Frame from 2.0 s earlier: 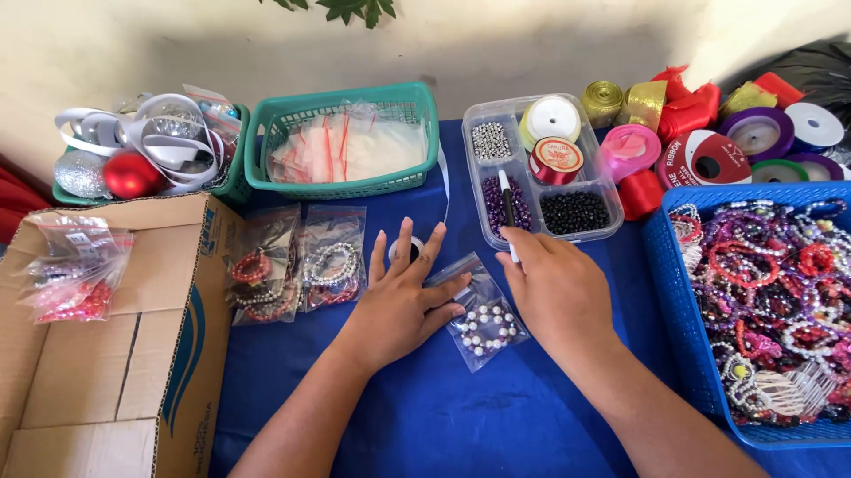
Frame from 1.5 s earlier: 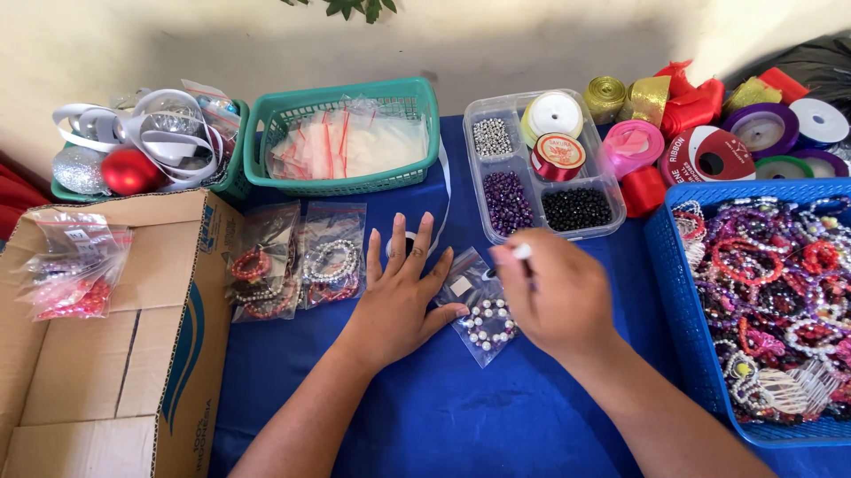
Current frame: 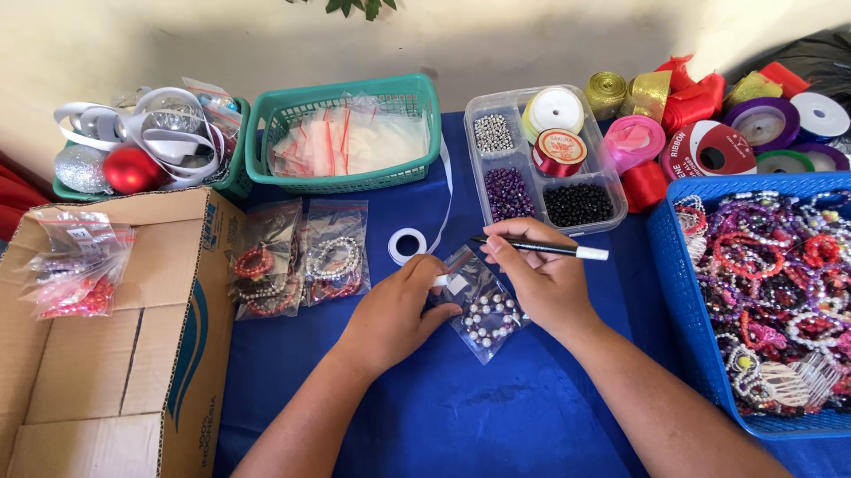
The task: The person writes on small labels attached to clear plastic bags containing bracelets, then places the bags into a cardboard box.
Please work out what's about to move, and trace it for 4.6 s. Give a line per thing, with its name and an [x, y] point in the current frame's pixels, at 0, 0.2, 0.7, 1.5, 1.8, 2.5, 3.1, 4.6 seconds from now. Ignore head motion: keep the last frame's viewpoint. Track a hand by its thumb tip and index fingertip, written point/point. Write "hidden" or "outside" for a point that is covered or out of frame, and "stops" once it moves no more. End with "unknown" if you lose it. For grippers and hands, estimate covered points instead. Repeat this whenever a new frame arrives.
black marker pen with white ends: [539, 247] [530, 252] [514, 265] [494, 279] [497, 279] [516, 268] [507, 274] [523, 264]
clear bag with white and dark bead bracelet: [481, 308] [474, 312] [466, 316] [460, 324] [460, 324] [464, 319] stops
left hand: [458, 313]/[444, 277] [449, 312]/[444, 273] [443, 313]/[442, 271] [442, 308]/[440, 270] [443, 308]/[440, 270] [444, 309]/[440, 271] [450, 303]/[439, 274] [452, 295]/[432, 271]
right hand: [495, 242]/[487, 233] [487, 248]/[480, 238] [465, 273]/[463, 270] [450, 289]/[447, 287] [453, 290]/[453, 288] [465, 279]/[465, 278] [460, 286]/[458, 284] [469, 273]/[470, 274]

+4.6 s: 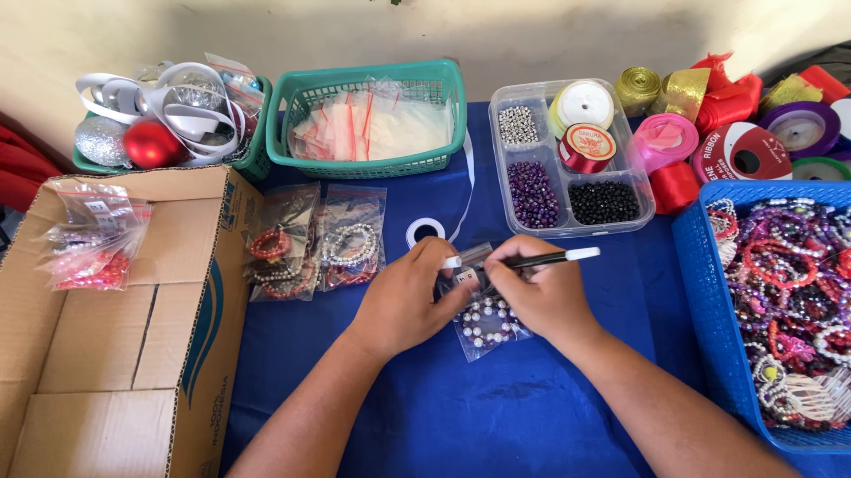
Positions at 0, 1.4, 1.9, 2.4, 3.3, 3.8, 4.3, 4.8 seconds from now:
black marker pen with white ends: [539, 260] [517, 228] [487, 235] stops
clear bag with white and dark bead bracelet: [485, 311] [483, 303] [481, 308] [458, 285] [102, 263] [84, 207] [119, 207] [104, 200]
white pen cap: [451, 263] [473, 205] [453, 199] [446, 214] stops
left hand: [473, 286]/[454, 262] [453, 284]/[438, 260] [452, 290]/[438, 274] [432, 251]/[421, 230] [61, 262]/[64, 221] [41, 178]/[53, 152] [139, 226]/[110, 193] [149, 221]/[92, 176]
right hand: [490, 265]/[491, 266] [518, 235]/[522, 227] [489, 271]/[491, 257] [479, 275]/[490, 265] [127, 283]/[125, 244] [108, 221]/[114, 207] [154, 235]/[162, 215] [172, 191]/[183, 157]

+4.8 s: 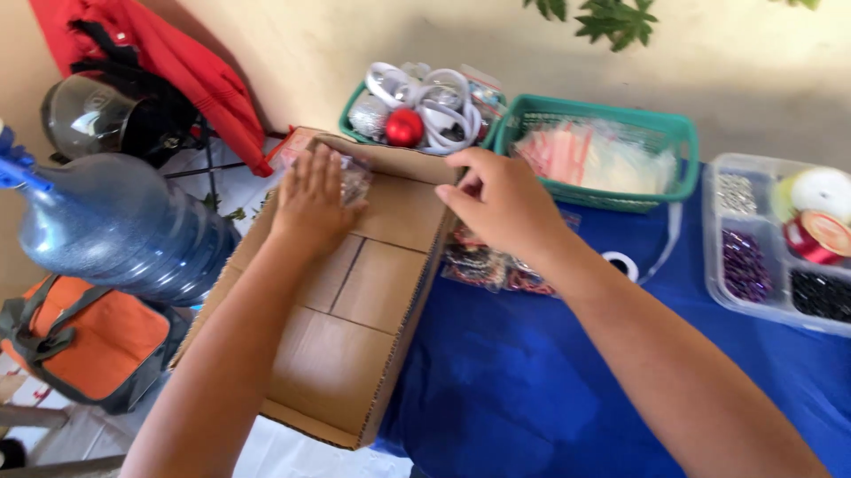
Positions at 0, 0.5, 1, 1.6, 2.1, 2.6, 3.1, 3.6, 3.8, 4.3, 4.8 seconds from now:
black marker pen with white ends: [627, 300] [627, 300] [627, 300] [620, 335] [676, 353] [740, 348] outside stops
clear bag with white and dark bead bracelet: [340, 178] [350, 204] stops
clear bag with silver bead bracelet: [544, 260] [544, 260] [544, 260] [551, 259] [569, 260] [601, 270] [668, 370] [666, 370] [701, 355] [752, 403] [752, 403]
roll of white labels: [618, 268] [618, 268] [618, 268] [618, 268] [618, 268] [618, 268] [618, 268] [619, 291] [611, 289] [632, 300] [626, 296]
white pen cap: [613, 272] [613, 272] [613, 272] [604, 316] [659, 328] [722, 314] [800, 317] stops
left hand: [365, 204]/[339, 157] [579, 185]/[537, 114] [584, 271]/[574, 255] [548, 288]/[562, 260] [570, 290]/[565, 268] [586, 269]/[580, 266] [646, 378]/[622, 357] [632, 317]/[634, 291] [616, 313]/[622, 292] [630, 324]/[640, 304] [630, 323]/[634, 301]
right hand: [442, 192]/[451, 166] [541, 301]/[544, 272] [641, 320]/[659, 305] [667, 350]/[680, 345] [700, 368]/[713, 354] [718, 356]/[737, 353] [681, 336]/[694, 335] [612, 457]/[599, 414] [618, 408]/[632, 386] [663, 333]/[668, 288] [667, 336]/[658, 324]

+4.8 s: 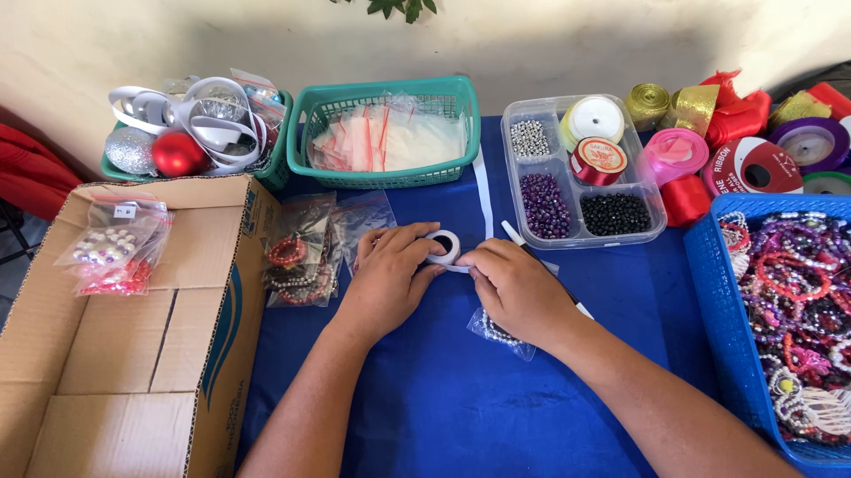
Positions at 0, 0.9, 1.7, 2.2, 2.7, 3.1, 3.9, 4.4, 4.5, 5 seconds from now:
clear bag with silver bead bracelet: [505, 323] [505, 323] [505, 323] [505, 323] [505, 323] [502, 290] [468, 350] stops
left hand: [441, 272]/[439, 251] [437, 267]/[437, 251] [433, 274]/[442, 256] [463, 281]/[446, 274] [442, 280]/[437, 272] [448, 275]/[445, 261] [462, 308]/[450, 296] [442, 327]/[443, 307] [441, 327]/[442, 307] [439, 331]/[454, 310]
right hand: [471, 275]/[462, 266] [477, 272]/[463, 261] [471, 272]/[466, 264] [474, 269]/[471, 254] [476, 258]/[461, 240] [466, 338]/[481, 303] [482, 307]/[480, 299] [473, 322]/[459, 310] [474, 324]/[462, 314] [489, 332]/[462, 318]

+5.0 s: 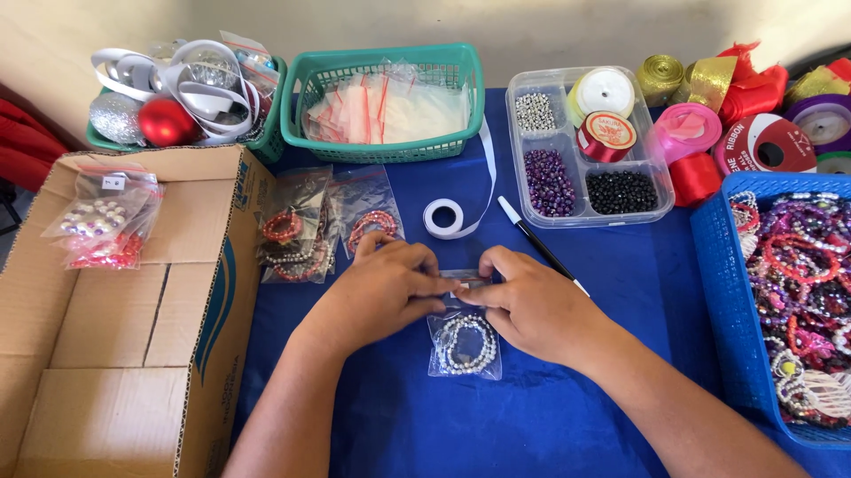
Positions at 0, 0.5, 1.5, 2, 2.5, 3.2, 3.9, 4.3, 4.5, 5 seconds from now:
black marker pen with white ends: [543, 247] [532, 245] [524, 240] [553, 247] [583, 239] [540, 242] [542, 242] [548, 240] stops
clear bag with silver bead bracelet: [464, 329] [464, 329] [464, 329] [464, 329] [509, 288] stops
white pen cap: [509, 210] [503, 214] [473, 246] [476, 262] [450, 248] [470, 254] [470, 252] [473, 250] [477, 255] [479, 257]
left hand: [436, 311]/[451, 289] [453, 317]/[463, 285] [467, 255]/[473, 243] [484, 273]/[476, 259] [477, 260]/[451, 258] [490, 281]/[472, 258] [490, 281]/[469, 259] [495, 276]/[469, 257] [495, 277]/[479, 256] [491, 277]/[483, 256]
right hand: [487, 312]/[459, 297] [535, 250]/[537, 240] [529, 255]/[531, 229] [515, 260]/[503, 253] [529, 242]/[525, 236] [497, 255]/[496, 250] [498, 252]/[497, 251] [502, 249]/[503, 249] stops

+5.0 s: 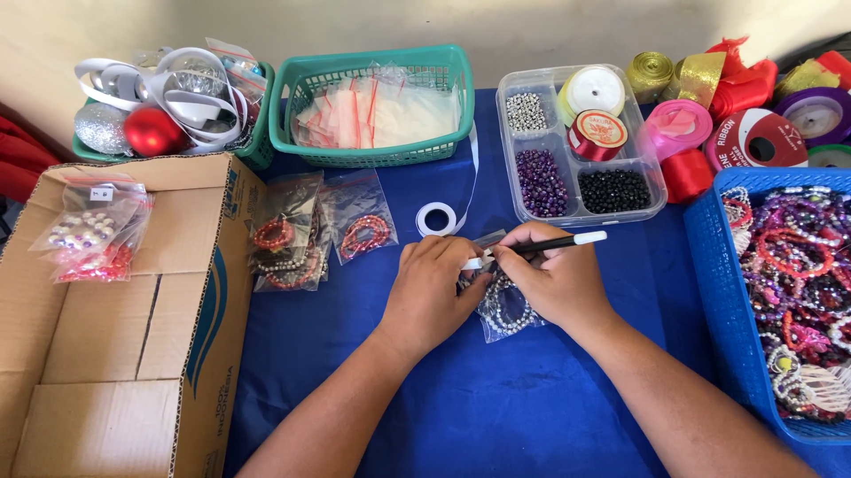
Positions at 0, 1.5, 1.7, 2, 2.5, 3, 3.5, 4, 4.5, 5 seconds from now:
black marker pen with white ends: [545, 244] [537, 251] [535, 251] [536, 250] [563, 241] [564, 244] [546, 249] [525, 232] [499, 232] [492, 240]
clear bag with silver bead bracelet: [504, 292] [501, 298] [501, 298] [501, 297] [500, 296] [500, 296] [500, 296] [500, 296] [488, 296] [457, 259]
white pen cap: [472, 264] [465, 259] [466, 258] [467, 258] [462, 250] [469, 251] [476, 257] [490, 196] [483, 195] [455, 197]
left hand: [486, 283]/[478, 262] [487, 277]/[471, 262] [489, 278]/[475, 262] [488, 278]/[473, 262] [478, 270]/[460, 265] [470, 262]/[470, 251] [474, 270]/[480, 253] [457, 259]/[434, 259] [452, 272]/[436, 266] [447, 236]/[438, 231]
right hand: [500, 252]/[499, 251] [492, 257]/[491, 254] [490, 258]/[489, 253] [491, 256]/[490, 253] [508, 246]/[513, 248] [512, 248]/[517, 245] [495, 259]/[498, 252] [519, 244]/[521, 221] [503, 260]/[504, 230] [475, 280]/[475, 262]

